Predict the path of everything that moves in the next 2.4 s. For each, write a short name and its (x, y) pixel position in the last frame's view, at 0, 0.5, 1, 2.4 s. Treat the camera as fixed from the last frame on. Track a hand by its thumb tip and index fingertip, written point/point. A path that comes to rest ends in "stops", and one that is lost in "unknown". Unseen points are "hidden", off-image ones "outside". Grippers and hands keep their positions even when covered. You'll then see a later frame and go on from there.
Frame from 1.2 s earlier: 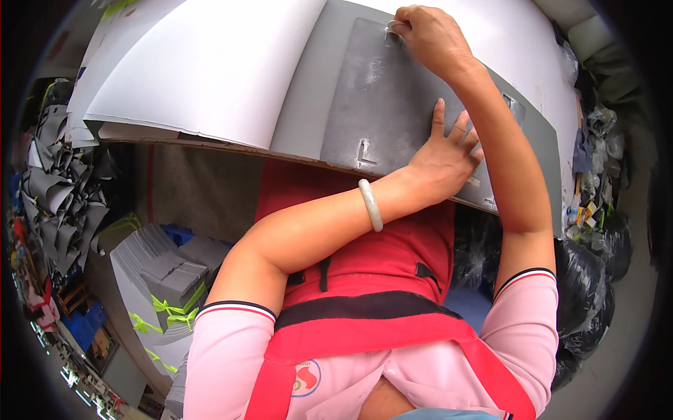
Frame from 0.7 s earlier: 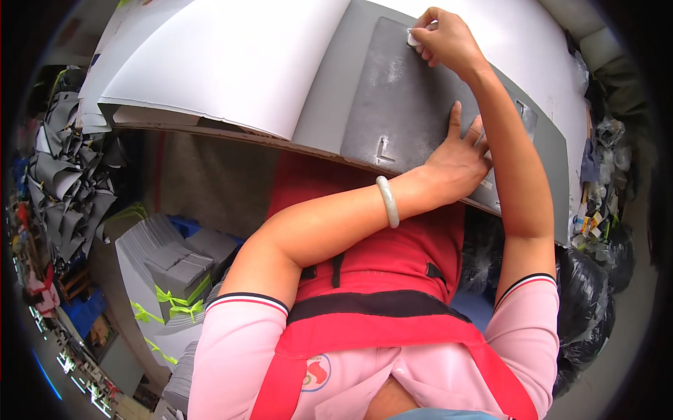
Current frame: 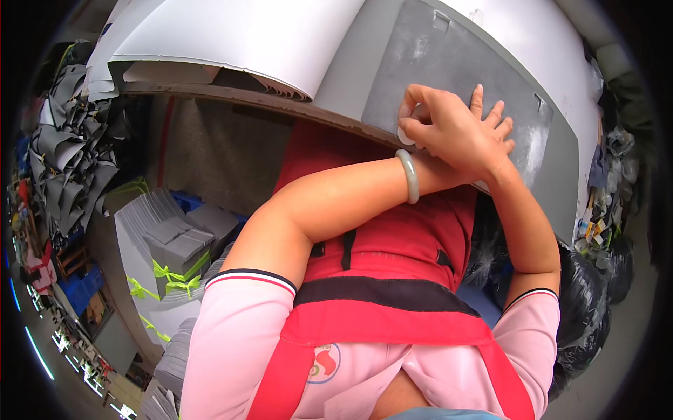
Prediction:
dark gray template sheet with L-shaped slots: (465, 97) (465, 97) (465, 97) (533, 97)
small white chalk piece: (405, 135) (405, 125) (546, 132) (582, 139)
left hand: (498, 168)/(514, 139) (493, 163)/(509, 139) (495, 150)/(502, 138) (511, 195)/(514, 190)
right hand: (409, 116)/(412, 110) (417, 123)/(428, 116) (546, 130)/(546, 134) (579, 139)/(572, 131)

